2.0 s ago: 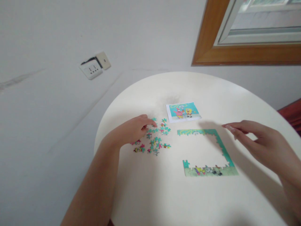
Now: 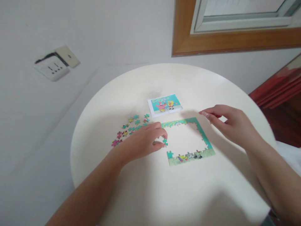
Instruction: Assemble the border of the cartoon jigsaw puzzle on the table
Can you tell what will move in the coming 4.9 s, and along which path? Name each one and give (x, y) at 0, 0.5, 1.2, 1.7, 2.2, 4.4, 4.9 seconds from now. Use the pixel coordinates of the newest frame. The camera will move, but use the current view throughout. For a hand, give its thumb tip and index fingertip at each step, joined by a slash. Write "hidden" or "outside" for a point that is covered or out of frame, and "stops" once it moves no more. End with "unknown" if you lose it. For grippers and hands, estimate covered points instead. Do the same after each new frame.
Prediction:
teal jigsaw piece: (165, 143) (166, 144) (163, 144) (153, 137) (141, 125) hidden hidden
left hand: (162, 144)/(165, 141) (160, 142)/(166, 140) (159, 144)/(164, 145) (148, 136)/(152, 138) (140, 127)/(144, 127) (130, 124)/(135, 120) (131, 120)/(140, 118)
right hand: (205, 115)/(200, 116) (206, 115)/(199, 116) (227, 99)/(221, 98) (300, 79)/(296, 78) (285, 80)/(276, 81) unknown

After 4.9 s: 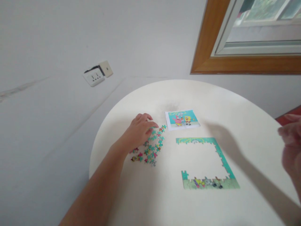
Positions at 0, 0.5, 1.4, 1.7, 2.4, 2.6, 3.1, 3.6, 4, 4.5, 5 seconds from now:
left hand: (149, 129)/(157, 128) (136, 122)/(146, 125) (139, 120)/(148, 121) (138, 119)/(147, 119) (135, 159)/(140, 141) (142, 168)/(146, 148) (140, 168)/(147, 154) (127, 160)/(132, 152) (128, 161)/(134, 151) (131, 162)/(136, 152) (133, 163)/(141, 156)

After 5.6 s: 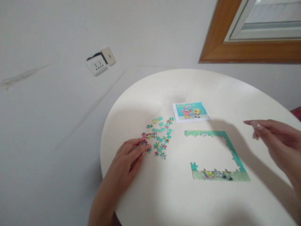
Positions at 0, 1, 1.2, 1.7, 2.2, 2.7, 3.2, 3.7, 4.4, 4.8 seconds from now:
left hand: (142, 154)/(150, 147) (141, 154)/(147, 142) (141, 154)/(148, 144) (141, 154)/(147, 144) (142, 154)/(146, 142) (140, 153)/(145, 140) (138, 151)/(145, 139) (138, 151)/(145, 139) (126, 147)/(132, 133) (137, 152)/(146, 142)

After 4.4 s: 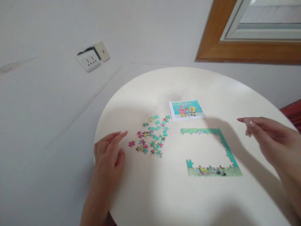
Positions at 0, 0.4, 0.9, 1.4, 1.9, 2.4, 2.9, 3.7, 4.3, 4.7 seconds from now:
left hand: (120, 147)/(127, 132) (133, 152)/(142, 141) (135, 151)/(142, 142) (135, 152)/(142, 142) (135, 152)/(141, 140) (135, 152)/(140, 138) (135, 151)/(138, 136) stops

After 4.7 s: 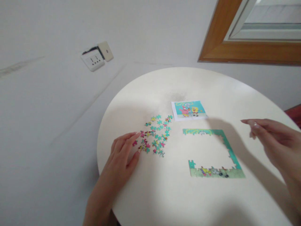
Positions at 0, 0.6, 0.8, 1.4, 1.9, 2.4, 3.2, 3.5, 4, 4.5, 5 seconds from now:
right hand: (250, 126)/(247, 129) (250, 126)/(248, 129) (251, 126)/(249, 129) (251, 126)/(249, 129) (251, 127)/(251, 131) (250, 125)/(249, 129) outside unknown

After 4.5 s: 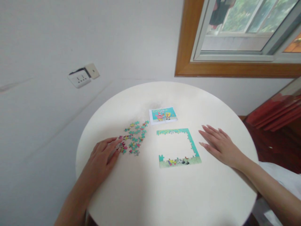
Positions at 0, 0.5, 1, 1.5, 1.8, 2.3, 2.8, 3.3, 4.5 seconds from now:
cartoon reference picture card: (163, 116) (162, 115) (168, 107) (171, 113) stops
pile of loose jigsaw pieces: (133, 137) (133, 137) (133, 137) (135, 139) (138, 137) (138, 132) stops
left hand: (118, 150)/(122, 140) (118, 151)/(122, 140) (118, 151)/(123, 140) (134, 156)/(136, 135) (141, 150)/(143, 130) (136, 122)/(141, 119) (139, 121)/(143, 121) (132, 133)/(137, 133) (135, 122)/(139, 121)
right hand: (204, 144)/(199, 132) (168, 121)/(164, 116) (176, 110)/(174, 111) (178, 118)/(173, 115) stops

